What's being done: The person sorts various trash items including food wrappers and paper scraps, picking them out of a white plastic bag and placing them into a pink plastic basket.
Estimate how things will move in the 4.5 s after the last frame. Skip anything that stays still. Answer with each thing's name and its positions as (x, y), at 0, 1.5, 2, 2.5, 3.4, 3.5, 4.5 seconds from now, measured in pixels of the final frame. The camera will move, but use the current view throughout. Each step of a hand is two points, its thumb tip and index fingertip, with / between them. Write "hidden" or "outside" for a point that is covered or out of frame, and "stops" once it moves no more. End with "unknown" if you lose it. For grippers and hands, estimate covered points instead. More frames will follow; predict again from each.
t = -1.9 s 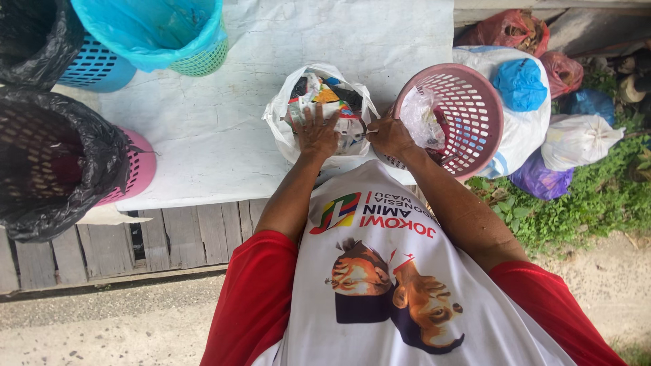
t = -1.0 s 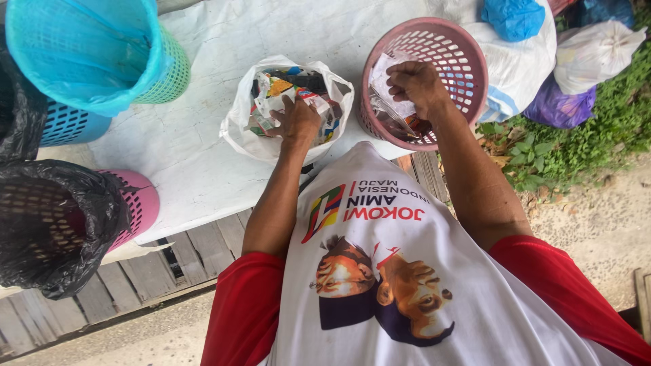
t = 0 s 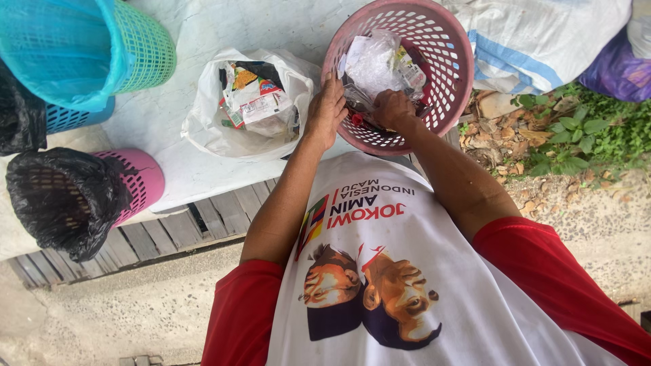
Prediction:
white plastic bag: (252, 106) (252, 106) (252, 106) (261, 121) (267, 116) (272, 113) (284, 102)
brown paper with printed plastic wrapper: (363, 106) (288, 91) (230, 107) (260, 93) (263, 120) (266, 119) (291, 113)
left hand: (326, 76)/(336, 83) (236, 85)/(268, 67) (236, 120)/(231, 110) (226, 115)/(218, 111) (214, 137)/(187, 123) (211, 135)/(178, 122) (304, 127)/(304, 103)
right hand: (375, 113)/(377, 107) (310, 80)/(302, 68) (253, 125)/(242, 110) (283, 108)/(283, 97) (284, 130)/(287, 114) (289, 109)/(290, 90) (320, 106)/(309, 77)

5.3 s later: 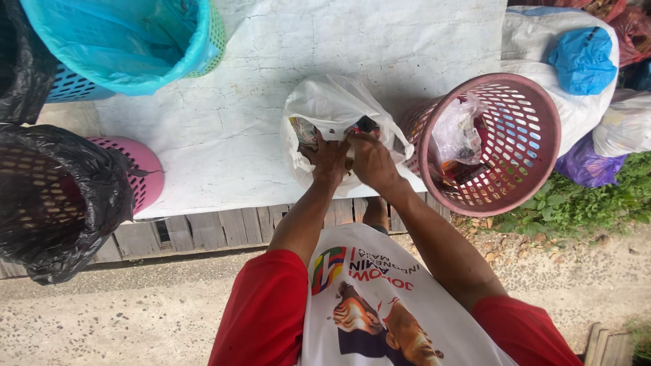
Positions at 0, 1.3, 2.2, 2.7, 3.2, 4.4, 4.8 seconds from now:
brown paper with printed plastic wrapper: (328, 140) (335, 158) stops
clear silvery plastic pouch: hidden hidden (434, 154) (428, 152) (441, 165) (479, 160) (426, 157)
left hand: (350, 166)/(351, 133) (339, 107)/(334, 84) (453, 140)/(438, 135) (441, 146)/(423, 142) (440, 140)/(422, 135) (458, 149)/(439, 124) (416, 151)/(388, 114)
right hand: (360, 149)/(351, 137) (389, 178)/(372, 160) (461, 160)/(457, 154) (428, 180)/(437, 168) (447, 170)/(445, 165) (512, 151)/(514, 148) (445, 195)/(446, 189)

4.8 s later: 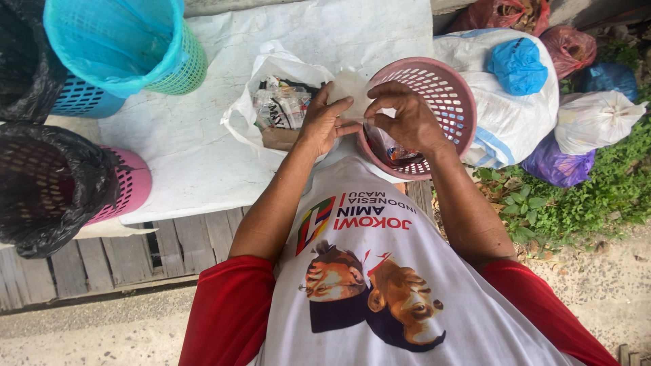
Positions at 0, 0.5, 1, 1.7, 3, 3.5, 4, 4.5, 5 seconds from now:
clear silvery plastic pouch: (352, 97) (302, 108) (296, 102) (286, 100) (286, 100) (286, 100) (286, 100) hidden hidden
clear plastic wrapper with red strip: hidden hidden hidden (398, 124) (413, 112) (427, 111) (331, 100) (279, 119) (285, 114)
left hand: (348, 98)/(332, 84) (301, 127)/(289, 115) (292, 123)/(277, 119) (365, 102)/(372, 111) (382, 108)/(381, 129) (374, 88)/(391, 109) (258, 102)/(304, 101) (220, 133)/(264, 120) (268, 139)/(267, 132)
right hand: (369, 123)/(368, 116) (328, 118)/(325, 119) (335, 112)/(333, 111) (447, 102)/(438, 104) (440, 101)/(420, 120) (469, 70)/(451, 79) (353, 97)/(347, 90) (305, 121)/(298, 117) (309, 142)/(304, 134)

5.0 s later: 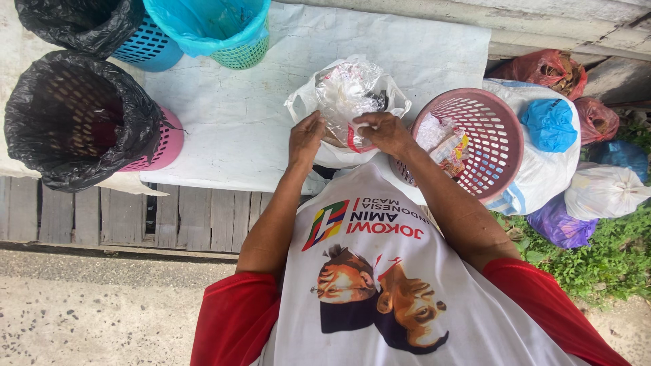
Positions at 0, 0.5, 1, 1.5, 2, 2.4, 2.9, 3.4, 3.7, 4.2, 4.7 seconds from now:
white plastic bag: (346, 114) (349, 115) (346, 115) (357, 114) (352, 119) (347, 114) (360, 118) (357, 125) (366, 125) (345, 118) (345, 118)
clear plastic wrapper with red strip: (348, 100) (345, 98) (336, 110) (347, 100) (344, 111) (338, 109) (347, 116) (344, 120) (353, 118) (321, 113) (321, 113)
red and yellow snack wrapper: (451, 149) (451, 149) (451, 149) (451, 149) (451, 149) (451, 149) (451, 149) (451, 149) (451, 149) (454, 150) (433, 155)
left hand: (322, 119)/(318, 114) (310, 127)/(303, 118) (305, 127)/(294, 111) (358, 135)/(374, 113) (347, 154)/(366, 132) (353, 156)/(361, 122) (356, 157)/(369, 148) (355, 163)/(367, 150) (365, 153)/(378, 140) (449, 122)/(435, 131) (431, 135)/(421, 146)
right hand: (362, 132)/(356, 124) (341, 137)/(335, 110) (326, 157)/(319, 145) (381, 132)/(405, 120) (368, 135)/(400, 120) (373, 146)/(382, 125) (393, 130)/(398, 141) (406, 142)/(407, 150) (411, 145)/(412, 148) (477, 150)/(475, 146) (458, 154)/(455, 152)

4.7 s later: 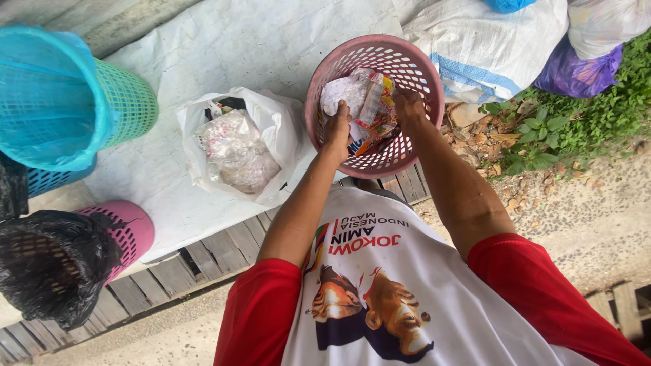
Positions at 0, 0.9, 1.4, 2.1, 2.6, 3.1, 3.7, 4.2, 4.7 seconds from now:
white plastic bag: (241, 145) (241, 145) (241, 145) (241, 145) (224, 154) stops
red and yellow snack wrapper: (375, 102) (369, 106) (365, 101) (268, 124) (234, 145) (238, 147) (241, 157) (245, 173) (245, 173)
white paper with crumpled clear plastic: (344, 95) (344, 95) (344, 95) (344, 95) (344, 95) (344, 95) (344, 95) (335, 113) (337, 111)
left hand: (341, 101)/(348, 110) (361, 119)/(359, 114) (355, 116)/(355, 107) (258, 144)/(256, 126) (222, 162)/(210, 152) (246, 174)/(231, 151) (246, 162)/(240, 144) (309, 120)/(318, 125) (329, 124)/(326, 121)
right hand: (395, 92)/(393, 89) (378, 100)/(390, 88) (375, 102)/(371, 96) (265, 130)/(256, 118) (232, 142)/(232, 127) (259, 160)/(253, 119) (278, 125)/(278, 113) (363, 95)/(360, 94) (363, 95)/(361, 93)

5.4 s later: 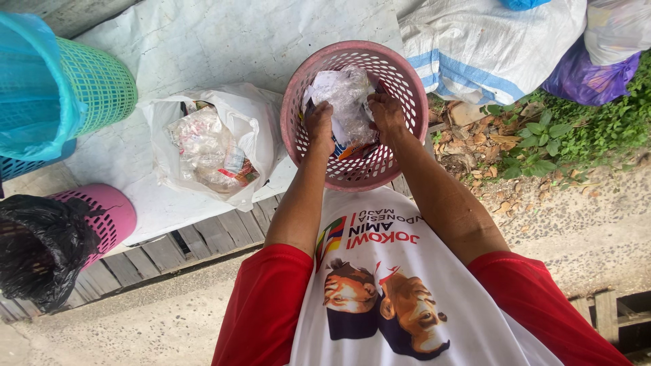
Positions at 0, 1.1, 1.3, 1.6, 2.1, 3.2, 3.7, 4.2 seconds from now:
white paper with crumpled clear plastic: (344, 102) (356, 96) (356, 98) (336, 99) (290, 108) (222, 127) (221, 129) (241, 129)
left hand: (331, 108)/(328, 102) (336, 111)/(329, 90) (333, 115)/(336, 113) (302, 113)/(306, 103) (247, 131)/(249, 116) (162, 161)/(132, 157) (161, 178)/(140, 165) (159, 184)/(142, 167)
right hand: (369, 103)/(368, 99) (363, 98)/(366, 92) (361, 107)/(360, 97) (339, 113)/(341, 106) (273, 134)/(275, 128) (212, 142)/(219, 133) (218, 161)/(197, 129) (231, 189)/(226, 182)

